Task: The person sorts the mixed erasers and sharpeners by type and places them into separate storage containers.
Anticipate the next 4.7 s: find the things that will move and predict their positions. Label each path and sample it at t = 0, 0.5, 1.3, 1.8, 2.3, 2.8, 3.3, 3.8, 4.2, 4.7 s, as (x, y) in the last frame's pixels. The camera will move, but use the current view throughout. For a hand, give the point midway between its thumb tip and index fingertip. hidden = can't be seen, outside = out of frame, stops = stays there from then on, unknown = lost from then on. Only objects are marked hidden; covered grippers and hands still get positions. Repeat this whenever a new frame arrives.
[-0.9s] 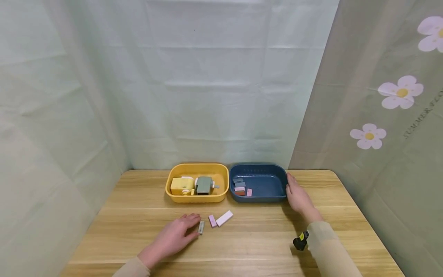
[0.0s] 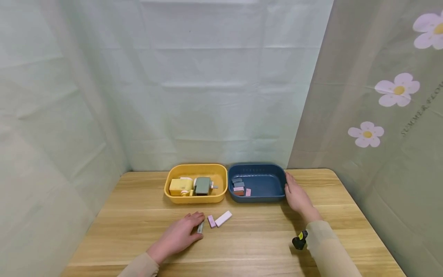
small gray-green eraser: (201, 227) (200, 228) (215, 223) (230, 215) (243, 206) (251, 199) (254, 192) (257, 187) (254, 183) (254, 187)
left hand: (196, 227) (196, 229) (212, 222) (227, 214) (239, 206) (248, 198) (252, 191) (254, 187) stops

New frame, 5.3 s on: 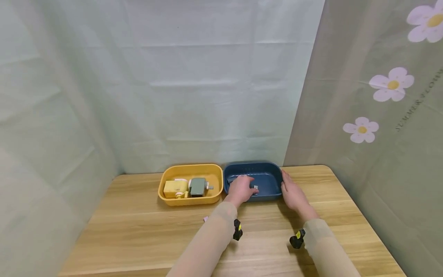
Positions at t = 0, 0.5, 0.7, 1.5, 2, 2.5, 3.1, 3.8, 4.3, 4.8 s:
left hand: (249, 186) (247, 185) (247, 186) (241, 187) (232, 197) (217, 212) (200, 224) stops

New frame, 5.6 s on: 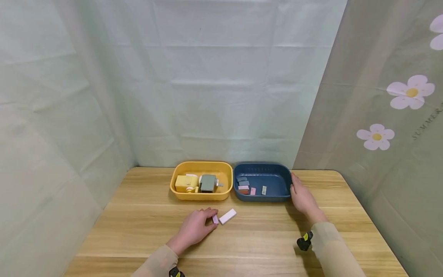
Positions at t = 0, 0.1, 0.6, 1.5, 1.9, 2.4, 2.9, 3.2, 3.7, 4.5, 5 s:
small pink-purple eraser: (215, 219) (215, 218) (215, 217) (227, 214) (236, 201) (246, 191) (250, 189) (252, 188) (253, 184) (254, 184) (258, 185)
left hand: (210, 219) (210, 219) (210, 216) (221, 212) (232, 201) (242, 191) (246, 188) (248, 188) (248, 184) (248, 185) (253, 188)

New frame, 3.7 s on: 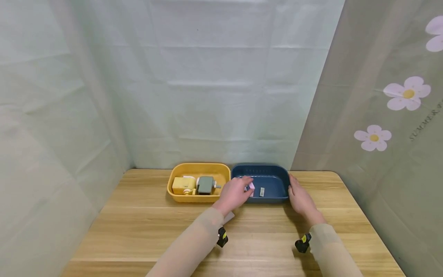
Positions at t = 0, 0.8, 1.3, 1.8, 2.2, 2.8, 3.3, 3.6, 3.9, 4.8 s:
left hand: (246, 185) (246, 186) (251, 189) (253, 187) (251, 185) (250, 184) (246, 184) (245, 186) (242, 189) (232, 199)

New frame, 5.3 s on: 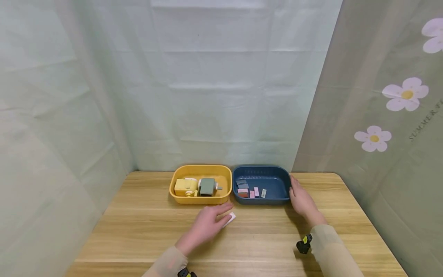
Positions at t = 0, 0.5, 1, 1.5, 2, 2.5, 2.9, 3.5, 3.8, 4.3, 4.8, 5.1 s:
long white eraser: (230, 219) (230, 219) (228, 219) (228, 219) (229, 220) (231, 221) (231, 221) (232, 220) (234, 219) (237, 214) (242, 210) (247, 205)
left hand: (225, 211) (220, 220) (221, 220) (221, 220) (221, 221) (222, 222) (222, 222) (223, 221) (225, 220) (228, 215) (232, 211) (237, 207)

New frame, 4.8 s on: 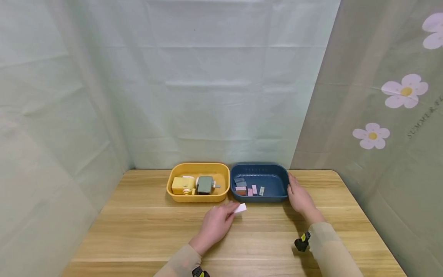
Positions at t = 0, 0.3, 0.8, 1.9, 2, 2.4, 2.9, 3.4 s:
long white eraser: (239, 209) (245, 204) (251, 197) (254, 186) (254, 185) (254, 183) (257, 179) hidden
left hand: (230, 209) (235, 205) (241, 197) (244, 186) (244, 185) (245, 183) (247, 178) unknown

